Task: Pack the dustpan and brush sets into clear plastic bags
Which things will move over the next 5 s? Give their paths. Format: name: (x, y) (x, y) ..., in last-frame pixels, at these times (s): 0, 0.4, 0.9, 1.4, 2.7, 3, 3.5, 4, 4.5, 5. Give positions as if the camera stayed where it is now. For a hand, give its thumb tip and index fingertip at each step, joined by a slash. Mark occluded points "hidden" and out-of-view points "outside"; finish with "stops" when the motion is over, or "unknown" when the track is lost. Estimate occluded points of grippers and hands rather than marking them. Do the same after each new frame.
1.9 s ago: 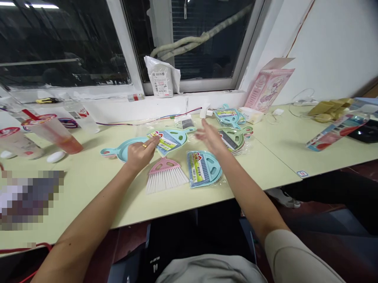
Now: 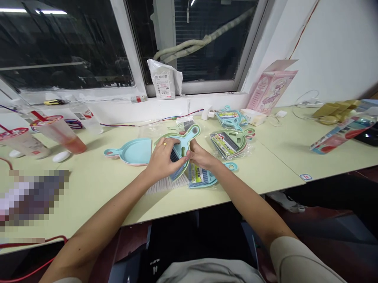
green dustpan: (178, 156) (173, 155) (183, 144) (204, 131) (193, 147) (191, 161) (184, 168) (188, 167) (193, 155) (193, 144)
blue hand brush: (181, 152) (178, 152) (144, 148) (132, 154) (149, 149) stops
green brush with gray bristles: (187, 124) (187, 124) (187, 124) (187, 124) (160, 112) (173, 146) (185, 165) (188, 165) (193, 154) (194, 144)
left hand: (186, 156)/(182, 145) (187, 161)/(181, 151) (158, 140)/(148, 139) (136, 146)/(133, 145) (143, 100)/(139, 104) (173, 110)/(169, 119) (192, 136)/(188, 132) (186, 149)/(185, 151) (170, 137)/(173, 138) (168, 150)/(168, 143)
right hand: (183, 153)/(179, 138) (183, 153)/(182, 142) (195, 140)/(197, 133) (224, 118)/(221, 123) (209, 124)/(204, 133) (195, 129)/(188, 139) (184, 153)/(187, 150) (184, 144)/(190, 150) (196, 137)/(199, 139) (205, 130)/(205, 132)

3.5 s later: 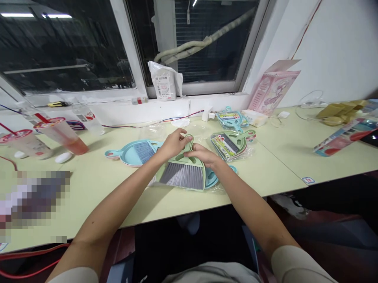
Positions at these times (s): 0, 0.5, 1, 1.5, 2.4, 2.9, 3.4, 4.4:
green dustpan: (183, 171) (187, 169) (192, 157) (193, 145) (194, 145) (190, 150) (190, 158) (189, 153)
yellow-green label card: (168, 153) (168, 153) (168, 153) (168, 153) (177, 145) (186, 155) (197, 173) (196, 168)
green brush with gray bristles: (183, 167) (187, 167) (192, 157) (193, 146) (195, 144) (192, 149) (193, 156) (194, 153)
left hand: (191, 138)/(188, 134) (185, 151)/(184, 153) (169, 138)/(173, 140) (167, 152)/(168, 144) (157, 143)/(163, 139) (163, 144)/(168, 146) (183, 150)/(184, 150) (187, 163)/(191, 156)
right hand: (182, 155)/(186, 152) (183, 146)/(189, 152) (195, 139)/(198, 141) (205, 131)/(205, 133) (205, 129)/(206, 133) (201, 133)/(202, 135) (195, 139)/(195, 141) (199, 141)/(198, 140)

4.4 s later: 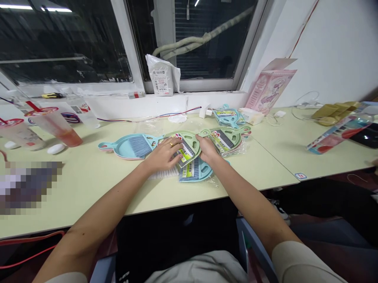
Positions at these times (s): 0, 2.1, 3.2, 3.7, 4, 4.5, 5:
green dustpan: (184, 148) (199, 133) (173, 141) (155, 137) (155, 137) stops
yellow-green label card: (184, 152) (197, 133) (168, 140) (151, 137) (150, 137) (150, 139) (148, 140)
green brush with gray bristles: (187, 145) (201, 132) (174, 140) (157, 136) (156, 137) stops
clear plastic bag: hidden hidden hidden (182, 141) (182, 141) (197, 136) (193, 141)
left hand: (181, 156)/(186, 150) (184, 122)/(182, 119) (159, 139)/(164, 134) (142, 136)/(147, 131) stops
right hand: (194, 135)/(193, 135) (210, 129)/(213, 126) (187, 137)/(186, 134) (190, 140)/(195, 141) (188, 143)/(192, 141) (208, 126)/(213, 126) (203, 132)/(207, 134)

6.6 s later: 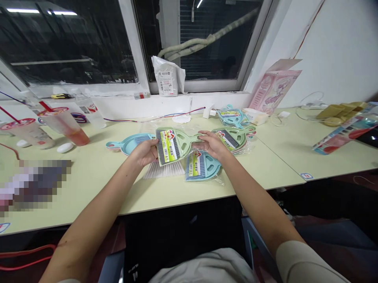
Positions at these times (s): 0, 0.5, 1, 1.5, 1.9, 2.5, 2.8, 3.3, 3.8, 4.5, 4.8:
green dustpan: (174, 145) (173, 145) (179, 146) (183, 151) (178, 157) (175, 160) (175, 161) (174, 161) (175, 160) (179, 162) (181, 161)
yellow-green label card: (169, 145) (169, 144) (175, 145) (176, 152) (173, 158) (168, 164) (169, 162) (169, 161) (168, 163) (171, 160) (174, 160)
green brush with gray bristles: (175, 145) (175, 144) (180, 146) (184, 151) (179, 157) (176, 162) (176, 162) (175, 162) (175, 161) (179, 162) (181, 161)
clear plastic bag: (194, 140) (188, 143) (184, 146) (180, 153) (174, 159) (171, 161) (171, 162) (171, 162) (172, 163) (177, 164) (179, 164)
left hand: (159, 141)/(164, 137) (160, 138)/(162, 136) (163, 141)/(162, 140) (163, 144)/(161, 143) (163, 150)/(164, 147) (163, 149)/(163, 145) (162, 147)/(162, 143) (164, 147)/(164, 143) (165, 152)/(166, 140) (167, 152)/(172, 143) (169, 156)/(179, 148)
right hand: (198, 137)/(200, 132) (198, 135)/(197, 135) (201, 138)/(201, 137) (207, 148)/(207, 146) (203, 148)/(199, 150) (166, 161)/(162, 160) (166, 161)/(166, 156) (169, 156)/(168, 153) (166, 157)/(169, 150) (177, 145)/(171, 140) (180, 141)/(176, 143)

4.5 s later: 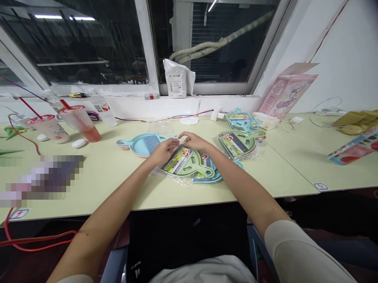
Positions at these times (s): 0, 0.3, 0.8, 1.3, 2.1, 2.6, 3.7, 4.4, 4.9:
green dustpan: (185, 163) (187, 162) (190, 164) (193, 166) (193, 164) (187, 164) (188, 170) hidden hidden
yellow-green label card: (178, 160) (181, 160) hidden hidden hidden (180, 162) (179, 170) hidden hidden
green brush with gray bristles: (186, 163) (188, 162) (192, 164) (195, 166) (195, 163) (188, 164) (189, 169) hidden hidden
clear plastic bag: (183, 165) (185, 165) (189, 168) (191, 170) (191, 168) (185, 165) (187, 171) hidden hidden
left hand: (175, 152)/(180, 144) (177, 156)/(186, 149) (193, 167)/(195, 152) (194, 167)/(195, 152) (195, 165)/(194, 153) (173, 141)/(177, 139) (176, 146)/(177, 151) (165, 143)/(169, 143) (165, 145)/(167, 145)
right hand: (184, 146)/(178, 140) (188, 142)/(184, 144) (185, 145)/(184, 145) (187, 146)/(182, 146) (183, 141)/(182, 144) (206, 171)/(210, 164) (209, 167)/(203, 161) unknown

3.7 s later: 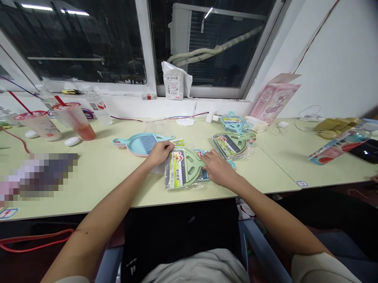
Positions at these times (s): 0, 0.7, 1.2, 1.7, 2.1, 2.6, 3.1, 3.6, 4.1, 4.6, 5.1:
green dustpan: (184, 168) hidden hidden (201, 131) stops
blue hand brush: (151, 141) (151, 141) (151, 141) (151, 141) (151, 141) (156, 142) (159, 142) (168, 144) (202, 130) (199, 134) (198, 138)
yellow-green label card: (175, 169) hidden hidden (195, 131) stops
green brush with gray bristles: (185, 167) hidden hidden (202, 131) stops
clear plastic bag: (184, 169) hidden hidden (200, 131) stops
left hand: (174, 146)/(174, 150) (162, 143)/(166, 143) (162, 144)/(164, 145) unknown

